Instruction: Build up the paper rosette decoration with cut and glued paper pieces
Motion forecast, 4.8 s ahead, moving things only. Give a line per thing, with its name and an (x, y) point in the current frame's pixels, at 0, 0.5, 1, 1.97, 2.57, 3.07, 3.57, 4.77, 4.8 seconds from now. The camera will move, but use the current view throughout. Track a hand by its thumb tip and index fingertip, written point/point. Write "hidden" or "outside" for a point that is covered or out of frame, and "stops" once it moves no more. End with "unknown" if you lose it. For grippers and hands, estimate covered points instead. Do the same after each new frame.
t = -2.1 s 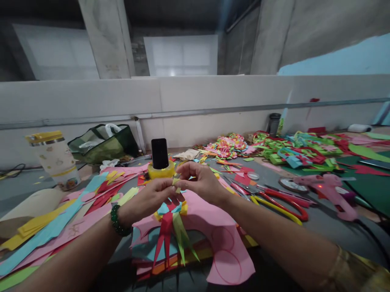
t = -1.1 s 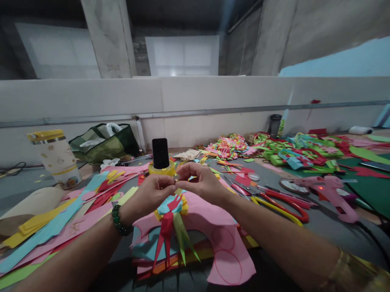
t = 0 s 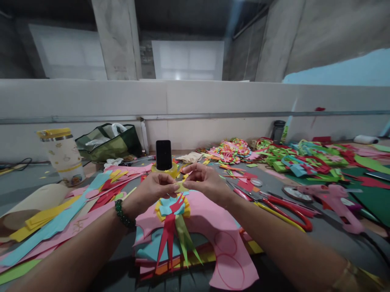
small yellow-green paper strip: (181, 186) (181, 184) (180, 185) (189, 195) (193, 200) (194, 203) (194, 206) (195, 211) (195, 211)
scissors with yellow and red handles: (259, 200) (259, 200) (259, 200) hidden (263, 236) (263, 235) (264, 236) (260, 238) (260, 238)
left hand: (183, 185)/(177, 190) (184, 180)/(176, 188) (184, 186)/(178, 187) (193, 195)/(186, 196) (196, 202)/(191, 203) (197, 203)/(195, 205) (198, 205)/(193, 207) (198, 211)/(196, 213) (198, 210)/(196, 213)
right hand: (183, 185)/(184, 174) (184, 182)/(186, 172) (204, 184)/(204, 181) unknown

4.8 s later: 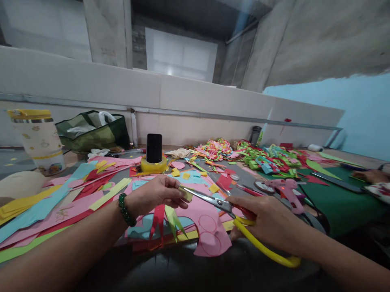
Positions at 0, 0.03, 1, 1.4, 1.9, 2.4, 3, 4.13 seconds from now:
small yellow-green paper strip: (186, 195) (186, 195) (179, 176) (174, 166) (173, 169) (174, 167) (176, 173) (201, 202)
scissors with yellow and red handles: (236, 214) (236, 214) (241, 192) stops
left hand: (190, 195)/(187, 198) (190, 195)/(187, 198) (180, 176)/(177, 177) (177, 175)/(176, 164) (176, 174)/(178, 168) (177, 171)/(177, 167) (181, 177)/(176, 185) (204, 236)/(203, 223)

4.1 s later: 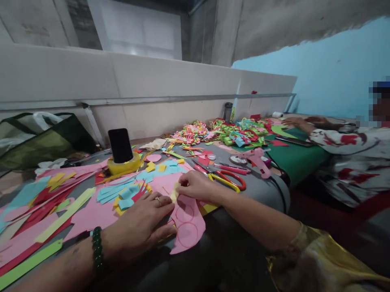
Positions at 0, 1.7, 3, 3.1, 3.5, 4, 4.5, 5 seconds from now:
small yellow-green paper strip: (176, 192) (174, 201) (173, 203) (173, 202) (172, 203) (173, 205) (168, 204) (163, 205)
pink hot glue gun: (256, 157) (219, 174) (195, 185) (194, 185) (193, 185) (207, 170) (255, 158) (262, 159)
left hand: (179, 229)/(180, 213) (178, 230)/(177, 217) (179, 236)/(178, 218) (179, 236)/(178, 218) (179, 238)/(178, 219) (173, 211)/(173, 223) (166, 209)/(171, 194) (168, 200)/(163, 206)
right hand: (181, 189)/(182, 192) (218, 187)/(230, 196) (197, 194)/(214, 197) (197, 192)/(211, 197) (197, 195)/(212, 198) (208, 180)/(211, 183) (247, 161)/(255, 169) (255, 163)/(260, 164)

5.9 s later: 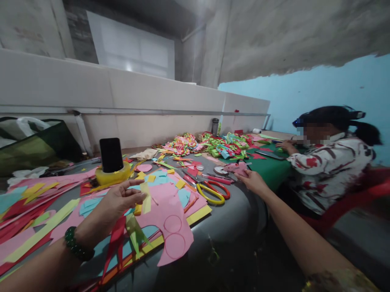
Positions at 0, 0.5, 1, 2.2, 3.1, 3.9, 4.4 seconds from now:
small yellow-green paper strip: (146, 200) (148, 196) (144, 190) (147, 188) (151, 194) (147, 189) (145, 193)
left hand: (151, 192)/(146, 181) (151, 191)/(143, 191) (147, 191)/(141, 190) (150, 189)/(150, 193) (152, 196)/(153, 199) (149, 188)/(144, 194) (146, 186)/(143, 192)
right hand: (235, 174)/(240, 173) (243, 171)/(246, 171) (149, 195)/(149, 195) (147, 189)/(155, 192) (149, 190)/(153, 179) (148, 186)/(150, 180) (147, 195)/(147, 186)

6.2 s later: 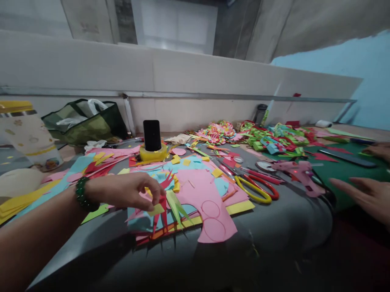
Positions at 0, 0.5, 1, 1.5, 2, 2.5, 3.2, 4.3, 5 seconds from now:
small yellow-green paper strip: (156, 209) (150, 220) (153, 212) (155, 206) (155, 206) (156, 206) (156, 206) (156, 206) hidden
pink hot glue gun: (301, 172) (297, 169) (219, 153) (169, 167) (168, 167) (169, 168) (169, 168) (170, 170) (248, 134)
left hand: (156, 211)/(157, 209) (153, 223)/(148, 222) (153, 212)/(148, 214) (161, 205)/(150, 206) stops

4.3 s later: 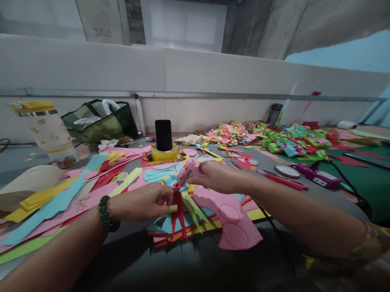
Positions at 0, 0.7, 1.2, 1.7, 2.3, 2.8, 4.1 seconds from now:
small yellow-green paper strip: (172, 208) hidden hidden (169, 164) (170, 166) (178, 170) (178, 170)
pink hot glue gun: (189, 171) (275, 135) (333, 179) (337, 178) stops
right hand: (187, 181)/(186, 183) (262, 141)/(271, 155) (313, 178)/(331, 194) (350, 195)/(358, 196) (172, 165)/(169, 167) (177, 161)/(178, 170) (176, 170)/(176, 167)

